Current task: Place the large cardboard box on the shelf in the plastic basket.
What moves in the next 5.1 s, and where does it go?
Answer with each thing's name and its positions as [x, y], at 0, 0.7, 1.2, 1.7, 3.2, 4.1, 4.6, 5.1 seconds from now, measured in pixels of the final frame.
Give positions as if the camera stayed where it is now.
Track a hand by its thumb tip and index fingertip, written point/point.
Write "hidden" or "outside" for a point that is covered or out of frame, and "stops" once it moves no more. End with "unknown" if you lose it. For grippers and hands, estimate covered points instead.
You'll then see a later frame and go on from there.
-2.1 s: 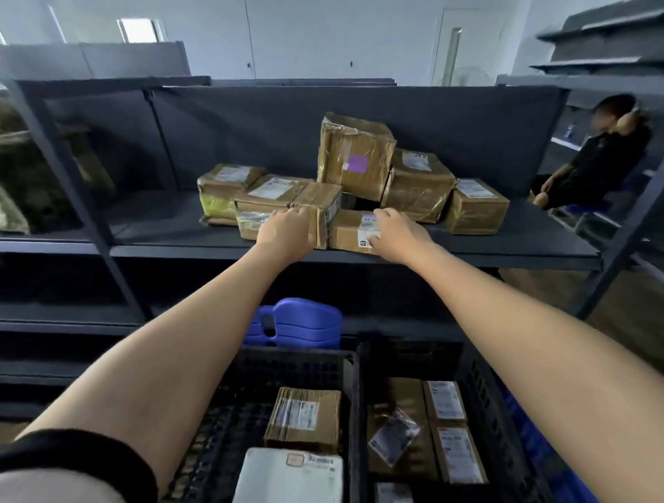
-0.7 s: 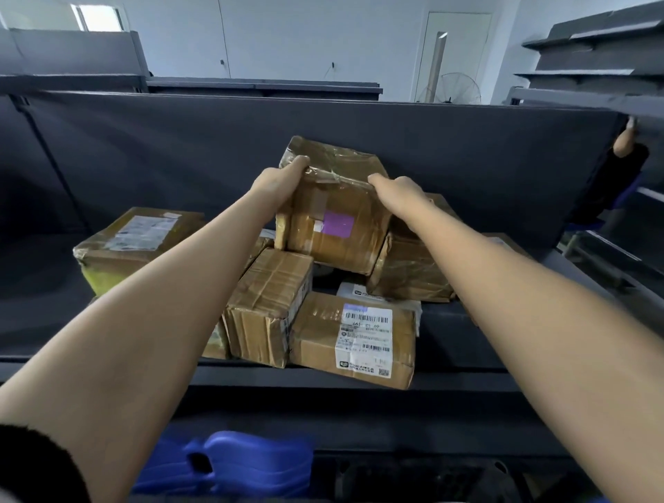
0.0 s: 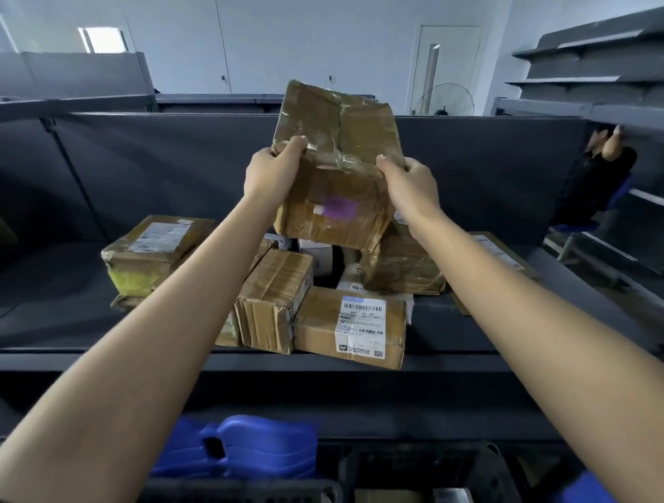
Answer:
large taped cardboard box with torn label: [336, 166] [223, 411] outside outside hidden hidden outside outside
left hand: [302, 137]/[303, 160] [147, 466]/[165, 413] outside unknown
right hand: [380, 156]/[379, 164] [331, 439]/[364, 361] outside outside unknown

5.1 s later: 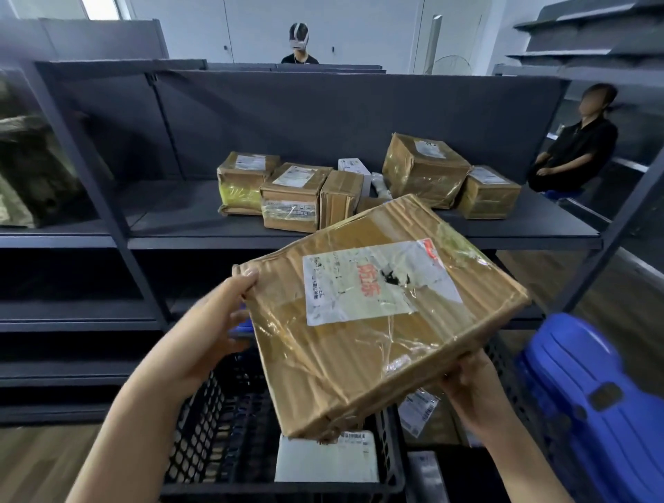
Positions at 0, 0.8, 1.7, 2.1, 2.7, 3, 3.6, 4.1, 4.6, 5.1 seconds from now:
large taped cardboard box with torn label: [376, 311] [332, 273] [345, 284] [310, 288] [237, 311] [236, 350] [244, 389] [244, 402] stops
left hand: [265, 270]/[280, 282] [259, 325]/[247, 313] [309, 338]/[295, 305] [270, 332]/[266, 304] [179, 333]/[180, 319] [188, 366]/[190, 352] [204, 400]/[204, 388] [207, 422]/[211, 408] [216, 415]/[221, 412] [232, 432]/[232, 405]
right hand: [460, 359]/[432, 327] [421, 297]/[386, 282] [384, 320]/[385, 287] [340, 317]/[353, 281] [234, 332]/[262, 310] [233, 358]/[257, 344] [239, 400]/[259, 392] [244, 410]/[265, 397] [246, 410]/[267, 397] [238, 430]/[246, 401]

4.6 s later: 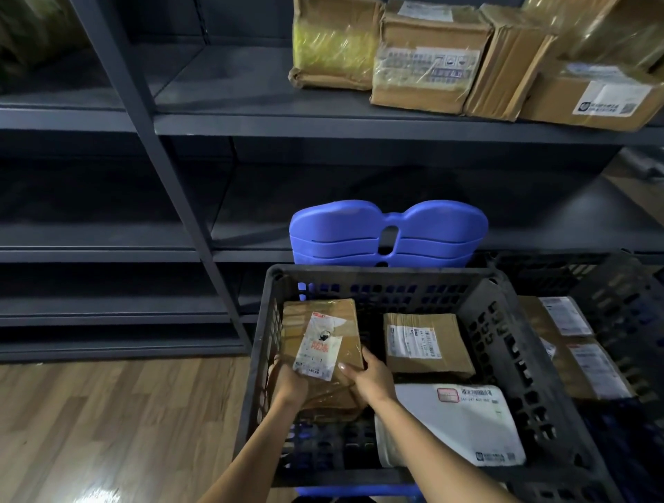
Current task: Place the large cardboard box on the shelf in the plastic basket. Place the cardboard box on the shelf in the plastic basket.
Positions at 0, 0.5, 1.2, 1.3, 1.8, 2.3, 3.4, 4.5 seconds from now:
medium cardboard box with white label: [428, 57] [428, 57] [428, 57] [428, 57] [428, 57] [428, 57] [426, 41] [448, 38]
left hand: [300, 369]/[305, 365] [328, 392]/[319, 357] [339, 338]/[323, 297] [340, 315]/[327, 274] [354, 203]/[352, 171] [457, 88]/[448, 45] [414, 55]/[385, 4] [427, 1]/[411, 53]
right hand: [337, 363]/[355, 345] [335, 389]/[337, 353] [358, 332]/[362, 293] [367, 309]/[373, 268] [431, 211]/[439, 170] [542, 97]/[543, 59] [442, 47]/[442, 13] [493, 20]/outside

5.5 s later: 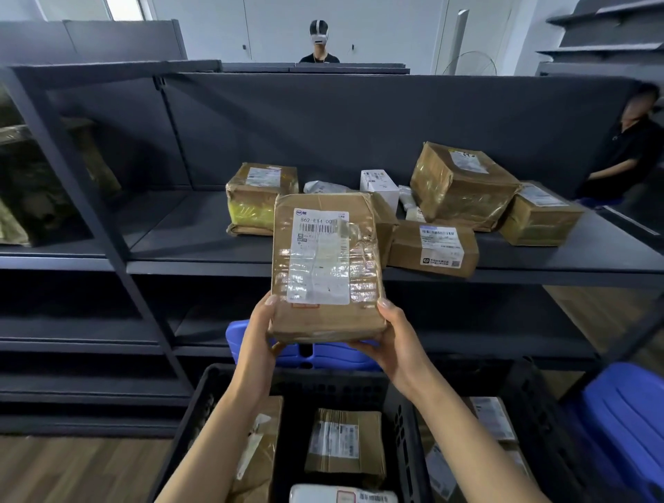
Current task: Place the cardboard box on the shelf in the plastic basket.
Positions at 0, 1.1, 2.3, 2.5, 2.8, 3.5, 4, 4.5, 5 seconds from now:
medium cardboard box with white label: [326, 265] [325, 332] [401, 433] [462, 435] [557, 463] outside outside outside outside
left hand: [276, 301]/[298, 289] [266, 368]/[284, 334] [358, 435]/[375, 434] [413, 428]/[420, 422] [520, 464]/[505, 450] outside outside [532, 484]/[536, 492] outside/[485, 502]
right hand: [369, 301]/[355, 293] [382, 387]/[372, 329] [445, 444]/[443, 413] [503, 445]/[498, 413] [590, 473]/[574, 439] outside outside/[614, 497] outside/[589, 492] outside

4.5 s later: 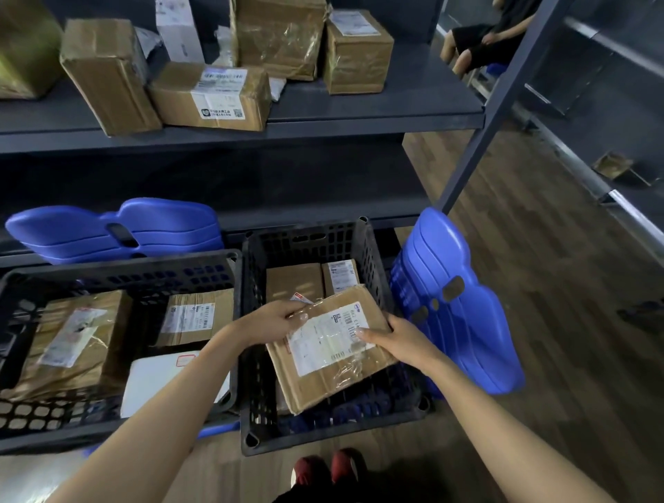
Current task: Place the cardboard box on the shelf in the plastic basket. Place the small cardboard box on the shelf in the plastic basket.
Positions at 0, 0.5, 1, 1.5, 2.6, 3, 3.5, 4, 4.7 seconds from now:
medium cardboard box with white label: [331, 346] [338, 352] [348, 375] [348, 383] [348, 381] [348, 378] [357, 389] [357, 389] hidden
left hand: [306, 314]/[314, 320] [304, 338]/[291, 337] [307, 382]/[308, 365] [306, 389]/[314, 371] [337, 399]/[327, 359] [320, 405]/[326, 364] [328, 366]/[314, 328] [255, 249]/[228, 202] [77, 105]/[42, 41]
right hand: [356, 330]/[362, 312] [367, 339]/[373, 335] [373, 360]/[387, 354] [379, 373]/[389, 353] [368, 377]/[357, 351] [370, 386]/[354, 356] [356, 356]/[347, 319] [291, 240]/[289, 192] [146, 100]/[150, 40]

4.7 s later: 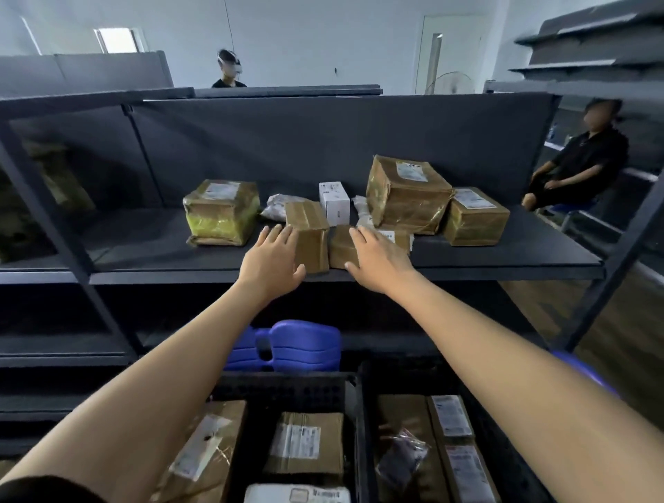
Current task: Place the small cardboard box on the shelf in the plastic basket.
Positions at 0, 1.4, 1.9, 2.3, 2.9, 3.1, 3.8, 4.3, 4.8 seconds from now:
small cardboard box with blue-marked label: [308, 233] [307, 227] [305, 229] [320, 229] [340, 261] [350, 271] [336, 268] [350, 273] [345, 297]
left hand: [303, 262]/[293, 224] [306, 247]/[288, 231] [291, 233]/[290, 233] [325, 253]/[297, 216] [346, 297]/[361, 272] [348, 292]/[334, 252] [307, 270]/[317, 269] [327, 285]/[327, 271] [325, 317]/[320, 304]
right hand: [346, 259]/[354, 222] [309, 221]/[327, 211] [325, 225]/[323, 231] [320, 218]/[336, 220] [366, 233]/[365, 256] [371, 240]/[369, 253] [367, 266]/[362, 262] [367, 303]/[367, 287] [363, 323]/[366, 303]

